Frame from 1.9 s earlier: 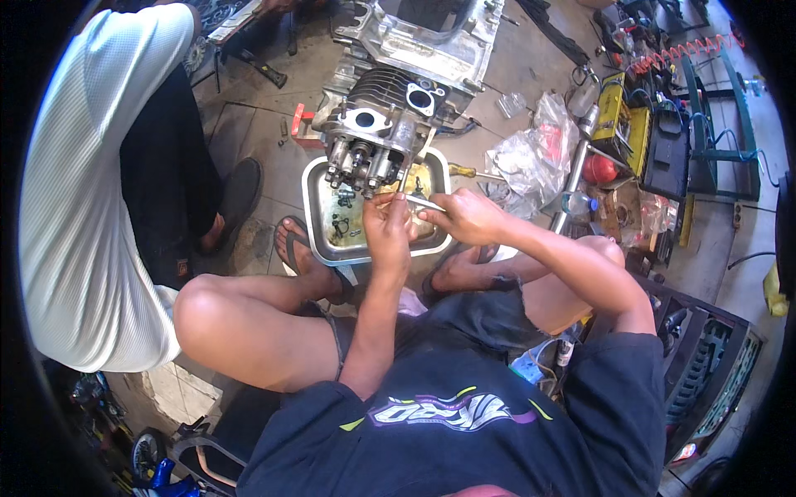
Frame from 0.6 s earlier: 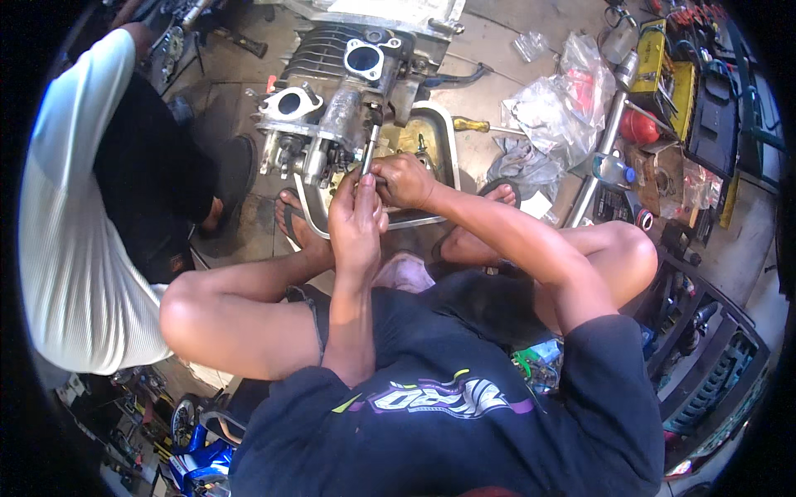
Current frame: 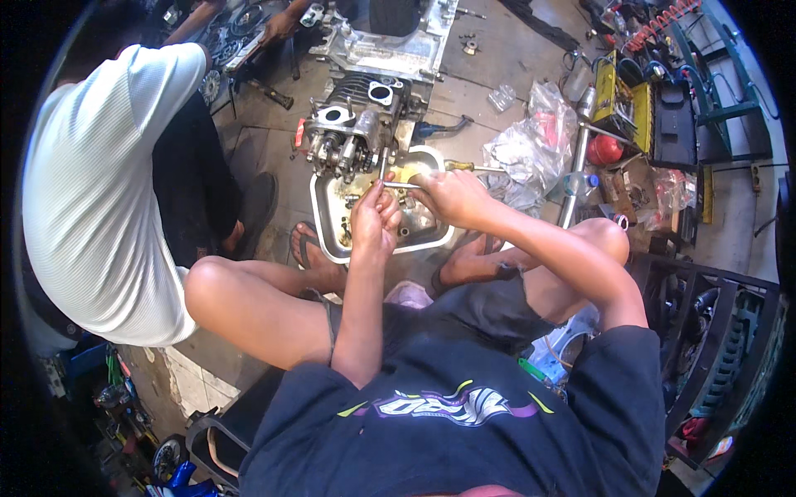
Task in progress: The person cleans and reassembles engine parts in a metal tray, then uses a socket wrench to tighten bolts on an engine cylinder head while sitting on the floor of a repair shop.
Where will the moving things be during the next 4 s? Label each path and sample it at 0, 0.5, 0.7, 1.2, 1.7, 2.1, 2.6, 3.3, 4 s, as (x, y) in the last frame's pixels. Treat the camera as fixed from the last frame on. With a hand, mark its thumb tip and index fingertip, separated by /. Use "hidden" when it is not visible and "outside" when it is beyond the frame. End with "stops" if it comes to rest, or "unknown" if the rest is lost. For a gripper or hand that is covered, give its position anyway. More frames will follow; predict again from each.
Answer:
metal T-handle socket wrench: (397, 185) (386, 170) (386, 169) (390, 176) (398, 180) (403, 186) (402, 197) (391, 201) (384, 201)
left hand: (377, 182)/(391, 175) (372, 177)/(374, 185) (374, 178)/(379, 183) (383, 176)/(380, 185) (388, 173)/(387, 179) (395, 177)/(393, 181) (393, 186)/(389, 190) (387, 186)/(381, 186) (387, 184)/(378, 188)
right hand: (414, 196)/(420, 186) (404, 175)/(404, 169) (407, 174)/(412, 175) (423, 193)/(430, 185) (436, 197)/(443, 189) (431, 204)/(437, 200) (408, 216)/(431, 215) (393, 214)/(403, 216) (381, 216)/(384, 214)

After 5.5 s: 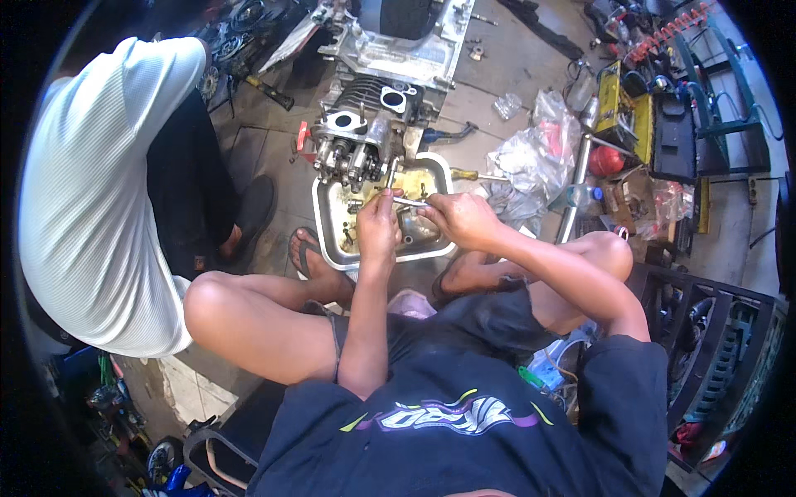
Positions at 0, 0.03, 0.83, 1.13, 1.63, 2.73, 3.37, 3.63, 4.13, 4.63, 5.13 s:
metal T-handle socket wrench: (405, 201) (406, 200) (398, 190) (400, 191) (412, 202) (411, 171) (390, 173) (409, 183) (408, 189) (392, 189) (407, 181)
left hand: (388, 192)/(401, 193) (387, 191)/(401, 192) (388, 185)/(398, 190) (398, 182)/(397, 196) (402, 192)/(404, 198) (390, 170)/(407, 162) (377, 172)/(370, 184) (393, 174)/(406, 172) (394, 174)/(405, 175) (389, 174)/(395, 177) (384, 173)/(403, 167)
right hand: (423, 215)/(437, 211) (423, 213)/(437, 209) (431, 207)/(437, 203) (432, 208)/(441, 205) (420, 212)/(443, 217) (428, 184)/(458, 182) (426, 180)/(435, 175) (421, 193)/(448, 196) (413, 205)/(427, 203) (392, 206)/(390, 190) (425, 196)/(431, 184)

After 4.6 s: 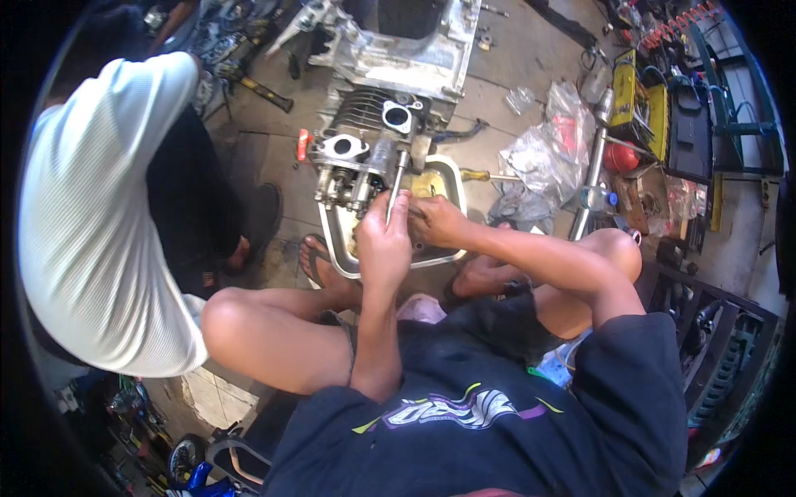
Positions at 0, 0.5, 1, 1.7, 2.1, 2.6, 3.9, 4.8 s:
metal T-handle socket wrench: (405, 205) (422, 201) (416, 197) (406, 195) (423, 194) (435, 205) (423, 219) (415, 206)
left hand: (403, 195)/(409, 195) (398, 193)/(418, 186) (394, 191)/(415, 182) (398, 191)/(408, 193) (409, 188)/(418, 191) (422, 193)/(424, 194) (409, 201)/(419, 206) (399, 207)/(412, 201)
right hand: (406, 220)/(403, 202) (441, 219)/(448, 204) (438, 207)/(466, 204) (433, 205)/(441, 200) (454, 224)/(474, 210) (463, 230)/(477, 220) (440, 240)/(448, 228) (434, 230)/(446, 222)

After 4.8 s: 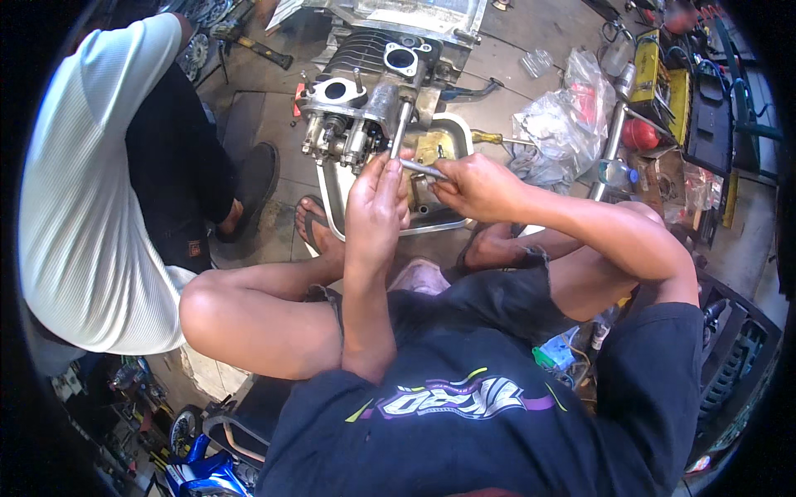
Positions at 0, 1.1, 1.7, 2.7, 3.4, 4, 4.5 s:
metal T-handle socket wrench: (417, 166) (353, 264) (343, 239) (330, 241) (346, 232) (343, 235) (334, 230)
left hand: (397, 166)/(413, 160) (334, 317)/(362, 298) (336, 260)/(340, 262) (233, 262)/(253, 262) (262, 228)/(288, 248) (248, 228)/(283, 253) (235, 227)/(263, 244)
right hand: (438, 194)/(451, 186) (376, 268)/(349, 256) (366, 241)/(344, 232) (353, 293)/(344, 266) (355, 274)/(360, 262) (347, 267)/(343, 257) (332, 254)/(323, 241)

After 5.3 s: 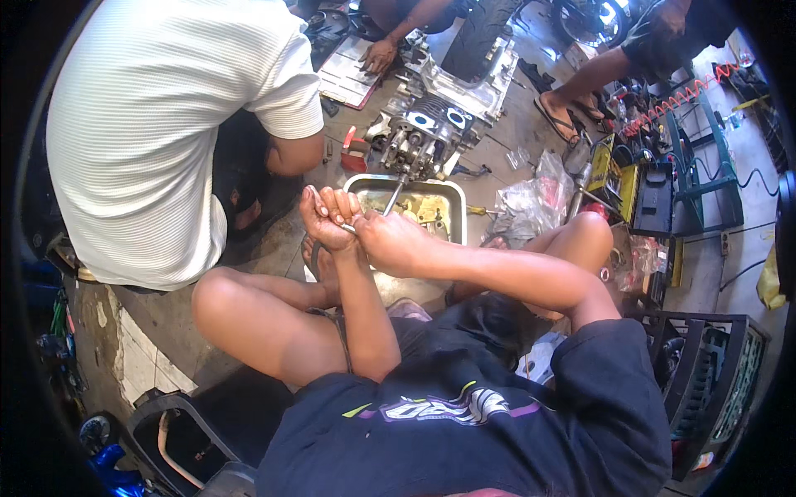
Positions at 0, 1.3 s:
left hand: (303, 191)/(321, 213) (319, 188)/(334, 208)
right hand: (371, 241)/(369, 228) (361, 255)/(363, 244)

